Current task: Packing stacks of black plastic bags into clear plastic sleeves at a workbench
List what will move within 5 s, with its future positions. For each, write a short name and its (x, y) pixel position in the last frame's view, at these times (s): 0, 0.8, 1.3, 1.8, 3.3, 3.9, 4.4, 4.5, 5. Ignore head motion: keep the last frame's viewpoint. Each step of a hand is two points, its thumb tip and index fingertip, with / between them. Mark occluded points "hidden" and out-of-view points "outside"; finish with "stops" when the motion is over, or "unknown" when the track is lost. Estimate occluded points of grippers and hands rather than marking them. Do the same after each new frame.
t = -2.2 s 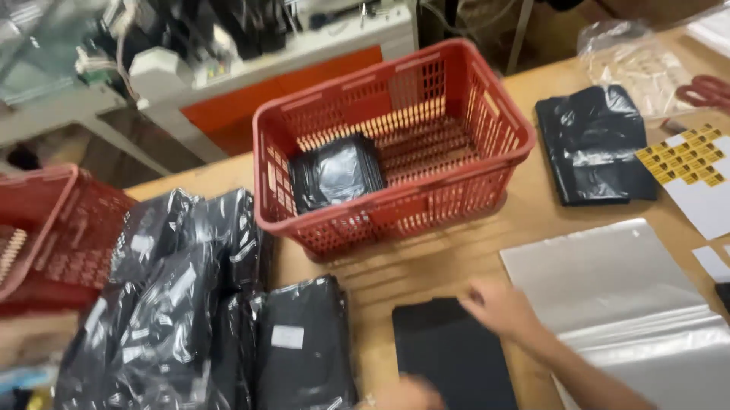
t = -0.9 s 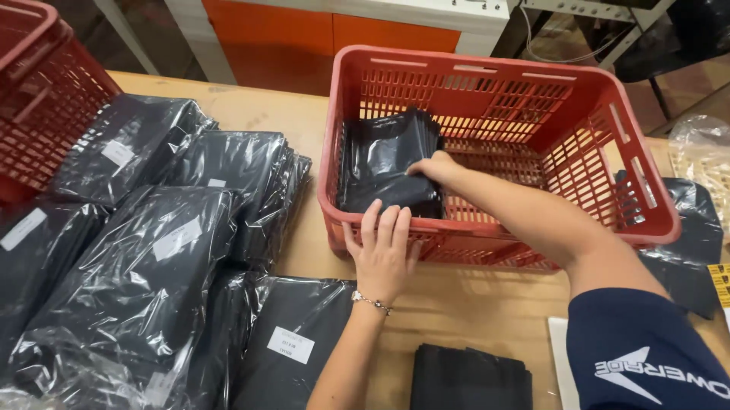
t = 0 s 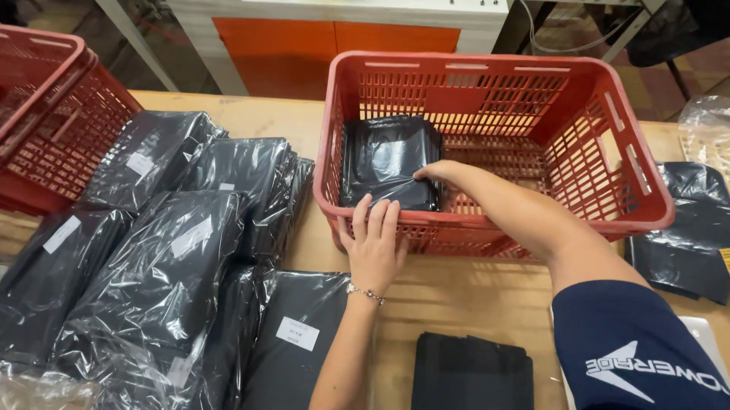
thick stack of glossy black bags: (391, 162) (389, 142) (557, 255) (493, 398) outside (533, 404) outside outside (510, 394)
left hand: (403, 237)/(395, 203) (403, 236)/(397, 200) (396, 314)/(453, 292) outside/(418, 393) outside outside outside outside outside
right hand: (413, 179)/(434, 172) (405, 130)/(419, 123) (654, 238)/(642, 203) outside outside outside outside outside outside

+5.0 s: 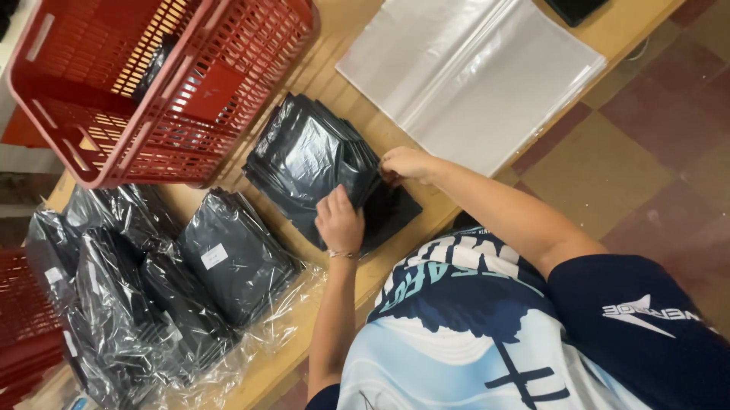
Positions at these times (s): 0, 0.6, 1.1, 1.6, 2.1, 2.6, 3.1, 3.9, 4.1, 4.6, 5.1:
thick stack of glossy black bags: (314, 159) (283, 163) (321, 183) (328, 181) (356, 198) stops
few folded black bags: hidden (361, 192) (378, 58) (163, 81) stops
clear plastic sleeve: (470, 74) (470, 74) (470, 74) (470, 74) (470, 74) (470, 74) (445, 83) (446, 86) (450, 81) (443, 63) (402, 67)
left hand: (358, 203)/(337, 185) (304, 205)/(275, 195) (367, 215)/(368, 201) (361, 244)/(318, 248) (358, 249)/(348, 250) (385, 237)/(368, 234) (397, 189)/(389, 184) (421, 93)/(413, 81) (398, 63)/(377, 48) outside outside
right hand: (380, 172)/(377, 173) (345, 164)/(356, 156) (317, 9)/outside (235, 81)/(234, 70) (387, 158)/(399, 150) outside outside outside outside outside (453, 26)/(450, 21)

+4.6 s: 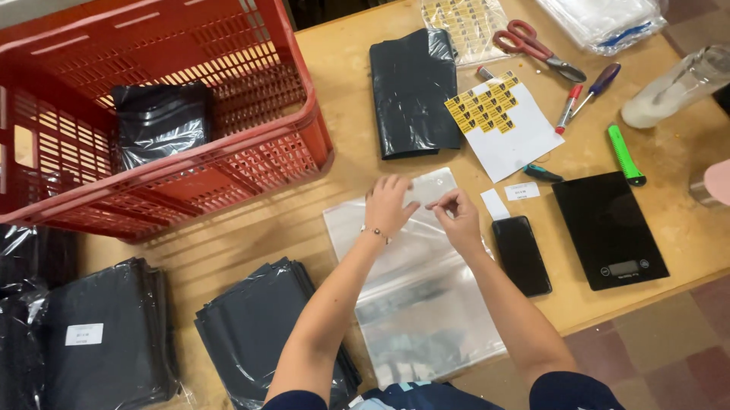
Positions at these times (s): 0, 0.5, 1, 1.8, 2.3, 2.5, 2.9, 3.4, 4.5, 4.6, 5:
clear plastic sleeve: (411, 268) (375, 255) (242, 267) (216, 333) (221, 331) (237, 330) (234, 326) (213, 359) (219, 342) (219, 343) (210, 353)
left hand: (416, 206)/(410, 188) (393, 182)/(394, 179) (177, 188)/(172, 190) (257, 390)/(257, 384) (266, 388)/(258, 392) (264, 385)/(256, 387) (208, 406)/(210, 408) outside outside outside outside
right hand: (434, 207)/(441, 203) (431, 242)/(431, 237) (402, 274)/(401, 274) (313, 332)/(306, 345) (264, 392)/(274, 376) (281, 370)/(283, 363) (336, 327)/(333, 323) (282, 358)/(290, 338) outside/(234, 404) (235, 404)/(241, 399) (305, 332)/(308, 331)

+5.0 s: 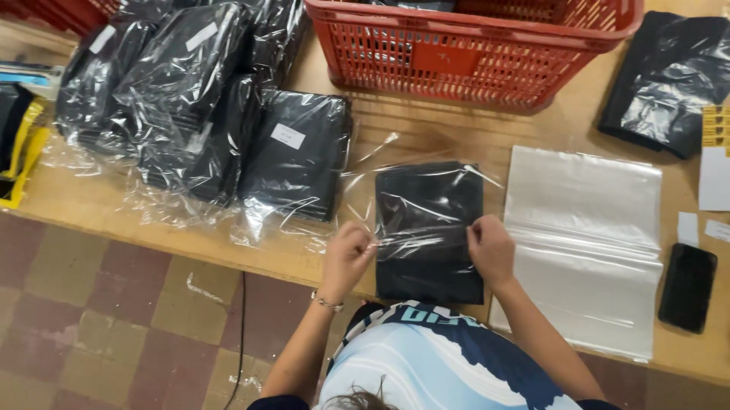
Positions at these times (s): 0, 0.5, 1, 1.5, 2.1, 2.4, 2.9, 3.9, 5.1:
clear plastic sleeve: (422, 194) (427, 183) (449, 98) (415, 120) (427, 148) (434, 142) (432, 143) (442, 157) (430, 215)
left hand: (378, 240)/(365, 251) (356, 202)/(339, 212) (363, 124)/(362, 125) (371, 183)/(371, 180) (389, 195)/(392, 189) (386, 168)/(389, 178) (401, 175)/(386, 176) (412, 180)/(393, 185) (364, 202)/(346, 217)
right hand: (468, 228)/(474, 228) (515, 177)/(533, 184) (529, 156)/(521, 148) (476, 176)/(470, 164) (474, 191)/(471, 191) (499, 183)/(500, 186) (497, 181)/(491, 184) (492, 184)/(501, 201) (524, 217)/(528, 225)

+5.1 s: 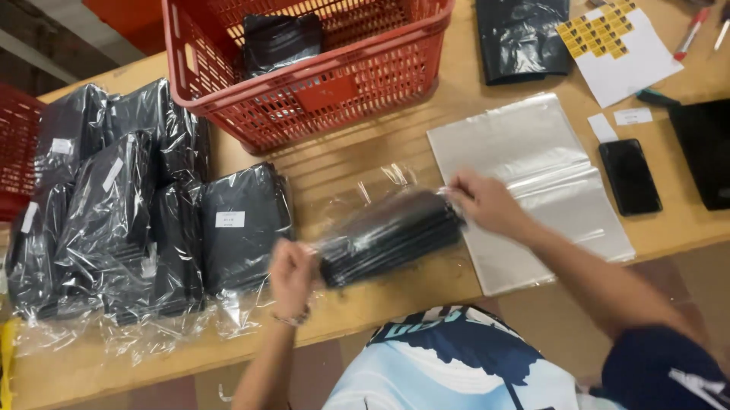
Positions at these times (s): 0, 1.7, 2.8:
thick stack of glossy black bags: (388, 237) (382, 199) (382, 199)
clear plastic sleeve: (382, 228) (386, 218) (390, 210)
small white printed label: (633, 116) (628, 119) (380, 219)
left hand: (308, 249)/(298, 270) (396, 289)/(391, 281) (421, 290)/(413, 301)
right hand: (449, 193)/(456, 198) (620, 122)/(627, 124) (399, 261)/(385, 247)

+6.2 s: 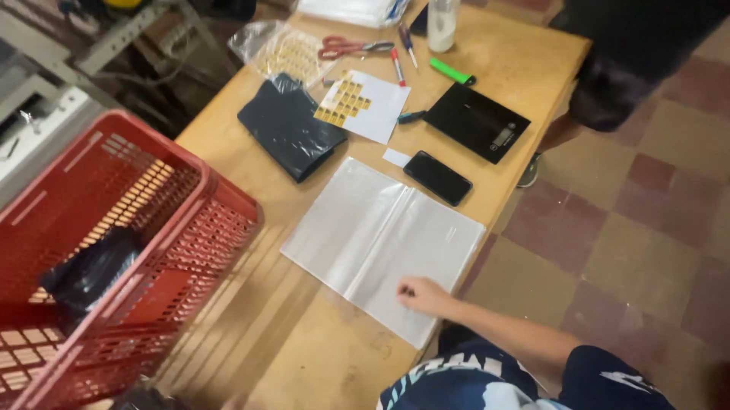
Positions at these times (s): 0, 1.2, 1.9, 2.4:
right hand: (398, 301)/(396, 297) (420, 191)/(432, 155) (413, 173)/(398, 157) (402, 220)/(366, 204)

